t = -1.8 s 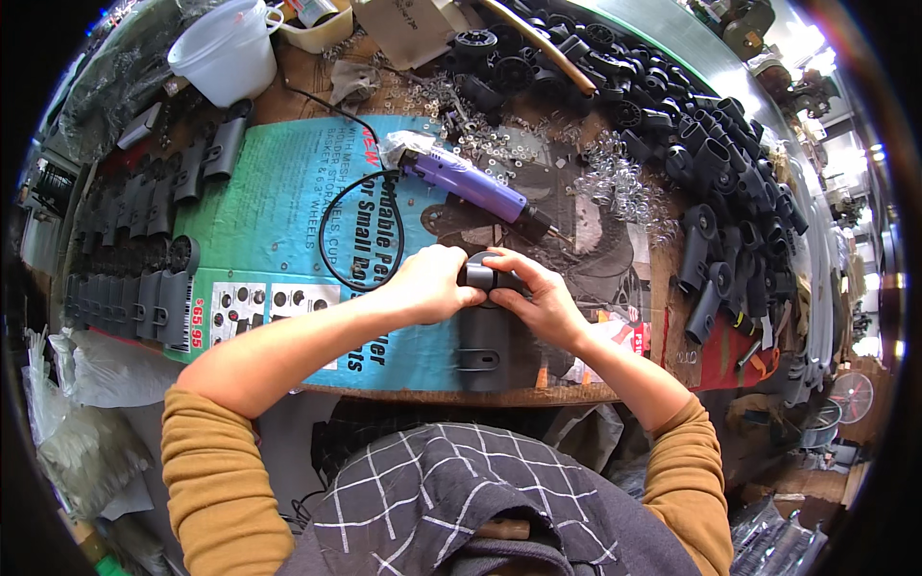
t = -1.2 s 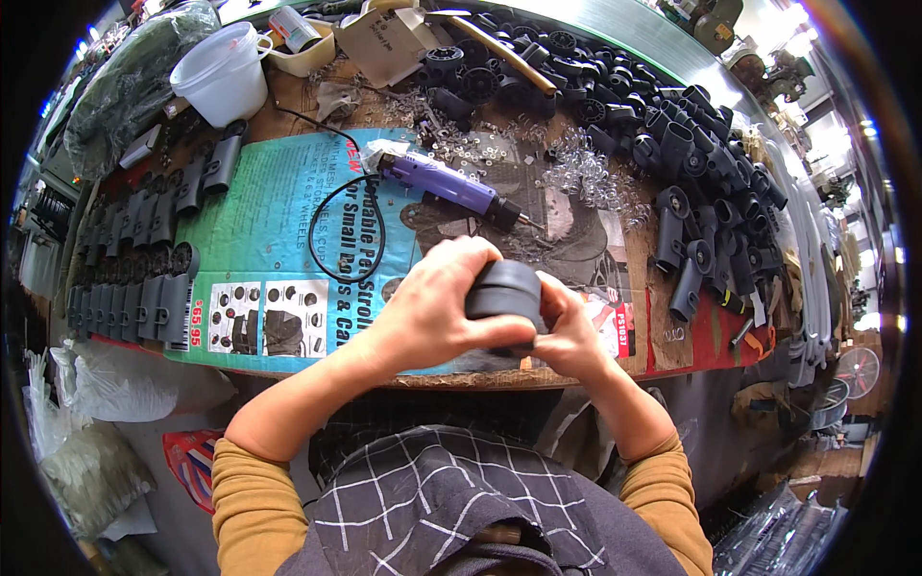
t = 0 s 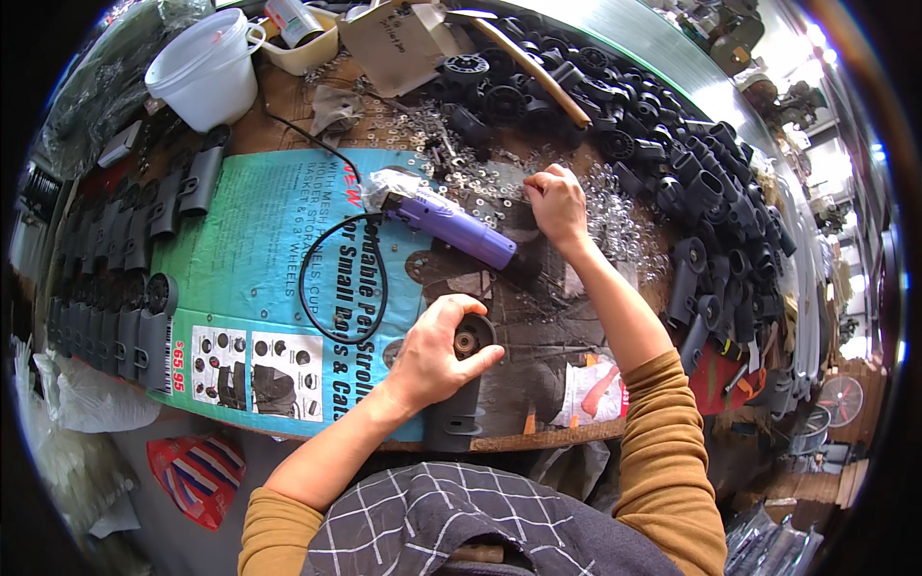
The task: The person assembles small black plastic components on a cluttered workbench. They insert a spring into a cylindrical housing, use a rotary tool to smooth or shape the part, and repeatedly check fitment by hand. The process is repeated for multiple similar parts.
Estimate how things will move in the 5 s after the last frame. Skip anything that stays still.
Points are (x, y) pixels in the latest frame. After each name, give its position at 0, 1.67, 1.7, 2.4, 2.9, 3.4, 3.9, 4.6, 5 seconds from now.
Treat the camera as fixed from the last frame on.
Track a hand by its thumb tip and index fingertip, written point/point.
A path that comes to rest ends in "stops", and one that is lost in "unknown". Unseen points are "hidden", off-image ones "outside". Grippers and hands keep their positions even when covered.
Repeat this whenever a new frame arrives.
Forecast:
purple electric screwdriver: (458, 228) (458, 228) (458, 228) (496, 242) (658, 329) (641, 339) (618, 381) (574, 389) (572, 363)
black plastic joint housing with cap: (461, 377) (468, 389) (467, 388) (475, 389) (475, 392) (474, 392) (471, 394) (471, 392) (464, 396)
left hand: (496, 351)/(479, 309) (499, 344)/(484, 327) (498, 344)/(485, 329) (498, 335)/(483, 328) (499, 336)/(483, 328) (499, 338)/(486, 331) (497, 341)/(483, 327) (485, 332)/(484, 296) (483, 329)/(487, 297)
right hand: (526, 188)/(529, 183) (491, 339)/(497, 334) (489, 331)/(496, 325) (501, 291)/(510, 237) (660, 331)/(650, 258) (666, 358)/(615, 282) (643, 404)/(564, 327) (566, 424)/(555, 276) (526, 416)/(514, 276)

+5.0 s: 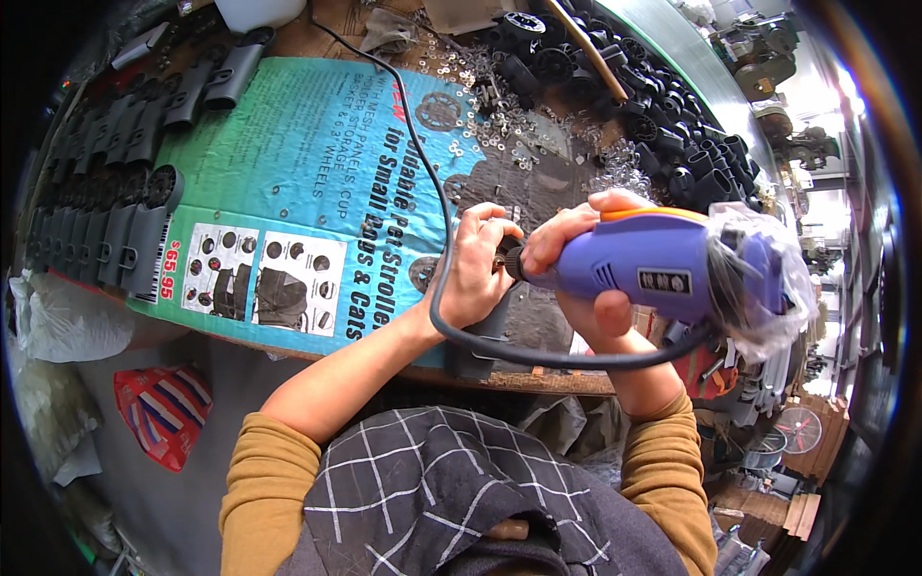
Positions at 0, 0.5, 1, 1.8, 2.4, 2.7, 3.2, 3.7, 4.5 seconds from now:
purple electric screwdriver: (648, 266) (488, 135) (501, 142) stops
black plastic joint housing with cap: (478, 328) (482, 316) (650, 168) hidden hidden hidden hidden hidden hidden
black plastic joint housing: (236, 71) (236, 71) (236, 71) (243, 62) (496, 269) (495, 284) (494, 288) (498, 297) (517, 298)
small metal coil spring: hidden hidden hidden hidden hidden (564, 180) (518, 239) (503, 251) hidden
left hand: (505, 264)/(516, 232) (510, 257)/(509, 229) (547, 146)/(516, 99) (253, 76)/(223, 55) (503, 304)/(471, 222) (567, 193)/(561, 161) (512, 280)/(503, 206) (513, 291)/(480, 219) (531, 253)/(515, 202)
right hand: (600, 316)/(581, 197) (491, 163)/(511, 125) (653, 177)/(641, 178) (471, 235)/(458, 220) (576, 135)/(583, 133) (573, 178)/(572, 169) (528, 248)/(524, 224) (566, 179)/(574, 168) (604, 135)/(623, 119)

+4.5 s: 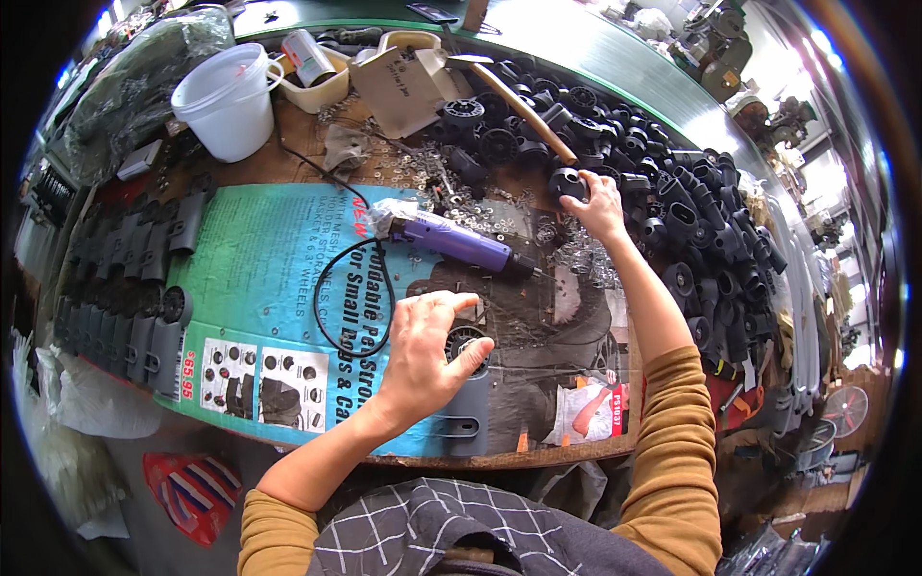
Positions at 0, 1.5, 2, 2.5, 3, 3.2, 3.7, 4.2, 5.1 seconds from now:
round black plastic socket cap: (569, 184) (482, 341) (493, 334) (531, 320) (516, 354) (520, 349) (527, 340) (492, 338) (477, 339)
left hand: (487, 345)/(467, 298) (471, 389)/(450, 324) (470, 390)/(448, 323) (482, 361)/(477, 343) (476, 382)/(458, 321) (475, 389)/(450, 320) (475, 391)/(450, 323) (476, 391)/(451, 322) (480, 356)/(453, 351)
right hand: (569, 197)/(584, 175) (501, 361)/(497, 326) (507, 349)/(500, 315) (537, 335)/(533, 308) (488, 358)/(488, 334) (478, 355)/(472, 335) (556, 348)/(536, 322) (508, 354)/(503, 321) (480, 366)/(483, 337)

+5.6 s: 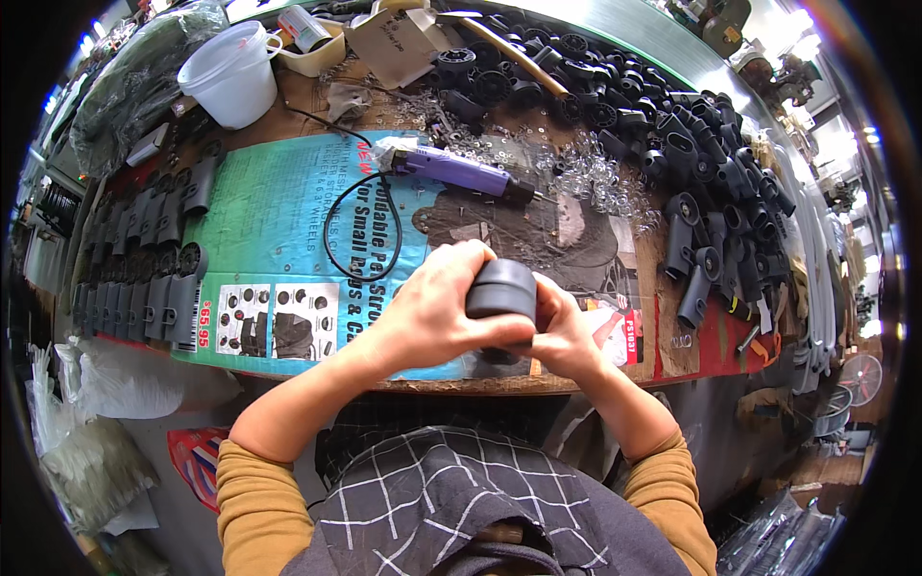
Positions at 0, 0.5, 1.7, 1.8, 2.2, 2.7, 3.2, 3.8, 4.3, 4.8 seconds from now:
purple electric screwdriver: (455, 170) (455, 170) (455, 170) (455, 170) (455, 170) (455, 170) (455, 170) (534, 178) (607, 205) (587, 215)
black plastic joint housing: (500, 311) (483, 287) (465, 334) (466, 336) (466, 344) (466, 336) (467, 336) stops
left hand: (518, 322)/(489, 272) (479, 296)/(438, 239) (493, 299)/(472, 258) (493, 298)/(470, 256) (489, 295)/(463, 251) (493, 293)/(463, 250) (486, 289)/(475, 281) stops
right hand: (500, 343)/(496, 287) (487, 292)/(485, 271) (434, 202)/(437, 197) (442, 207)/(448, 203) (472, 287)/(476, 284) (469, 217)/(472, 211) (471, 229)/(482, 207) (500, 207)/(530, 155) (630, 191)/(604, 147) (607, 220)/(594, 159)

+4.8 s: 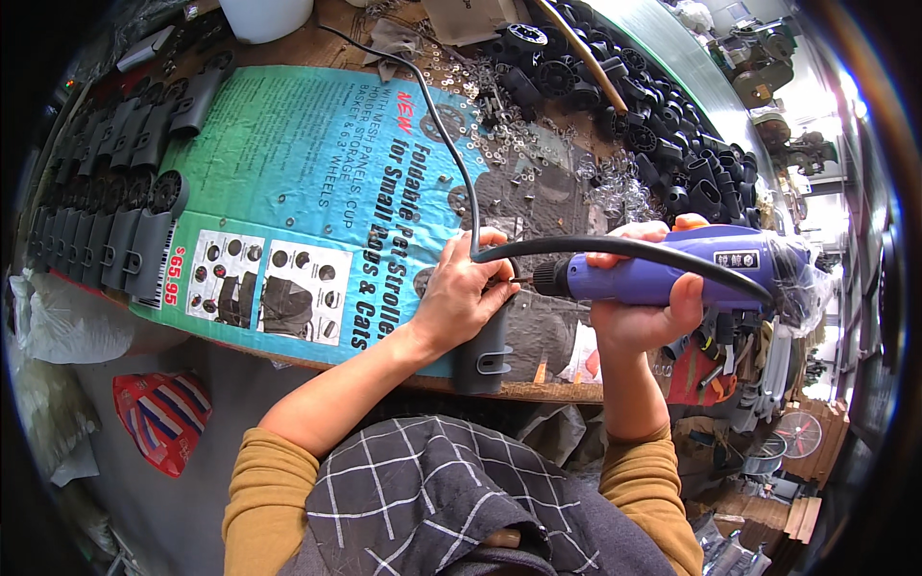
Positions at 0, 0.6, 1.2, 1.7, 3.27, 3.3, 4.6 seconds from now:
purple electric screwdriver: (674, 269) (646, 298) (634, 287) (524, 119) (516, 158) stops
black plastic joint housing: (199, 98) (199, 98) (199, 98) (199, 98) (293, 129) (316, 150) (496, 307)
left hand: (514, 291)/(504, 278) (502, 289)/(501, 262) (495, 281)/(504, 246) (505, 275)/(503, 246) (301, 127)/(277, 85) (324, 154)/(302, 99) (552, 177)/(547, 228)
right hand: (698, 286)/(683, 212) (642, 326)/(629, 228) (609, 341)/(600, 211) (526, 150)/(557, 125) (456, 331)/(432, 282) (468, 315)/(448, 268) (586, 183)/(594, 172)

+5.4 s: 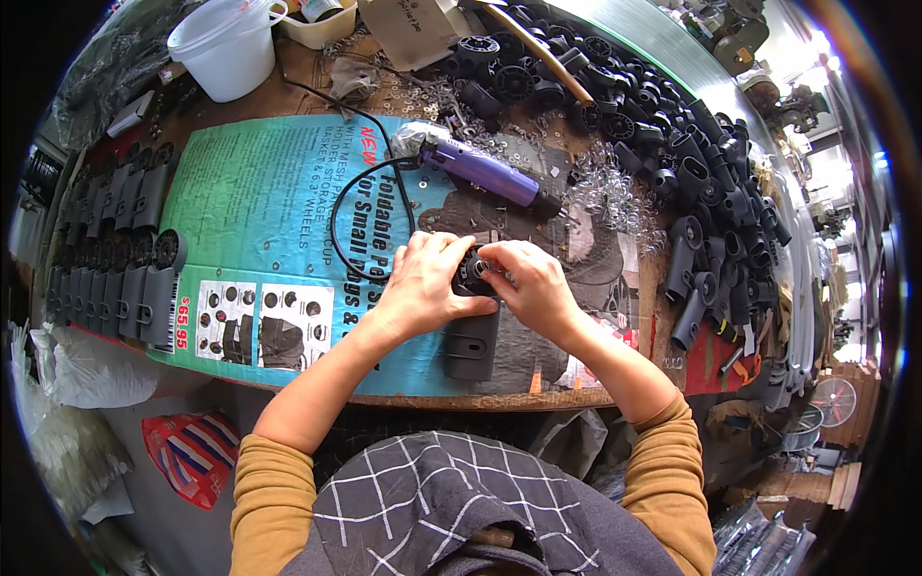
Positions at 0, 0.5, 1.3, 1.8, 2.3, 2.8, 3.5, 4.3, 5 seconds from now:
black plastic joint housing: (473, 320) (477, 331) (481, 353) (479, 328) (481, 337) (482, 341) (478, 345) (504, 350) (476, 337)
round black plastic socket cap: hidden (602, 127) (538, 288) (543, 267) (492, 278) (490, 285) (485, 282) (517, 323) hidden
left hand: (486, 308)/(470, 239) (489, 333)/(461, 260) (527, 278)/(533, 250) (487, 323)/(459, 254) (485, 324)/(464, 257) (482, 325)/(465, 259) (471, 311)/(459, 278) (528, 373)/(502, 309) (500, 300)/(480, 262)
right hand: (484, 275)/(484, 254) (581, 134)/(600, 125) (548, 321)/(546, 252) (544, 293)/(560, 266) (506, 295)/(504, 263) (503, 298)/(501, 266) (486, 306)/(486, 273) (506, 373)/(510, 315) (489, 331)/(489, 314)

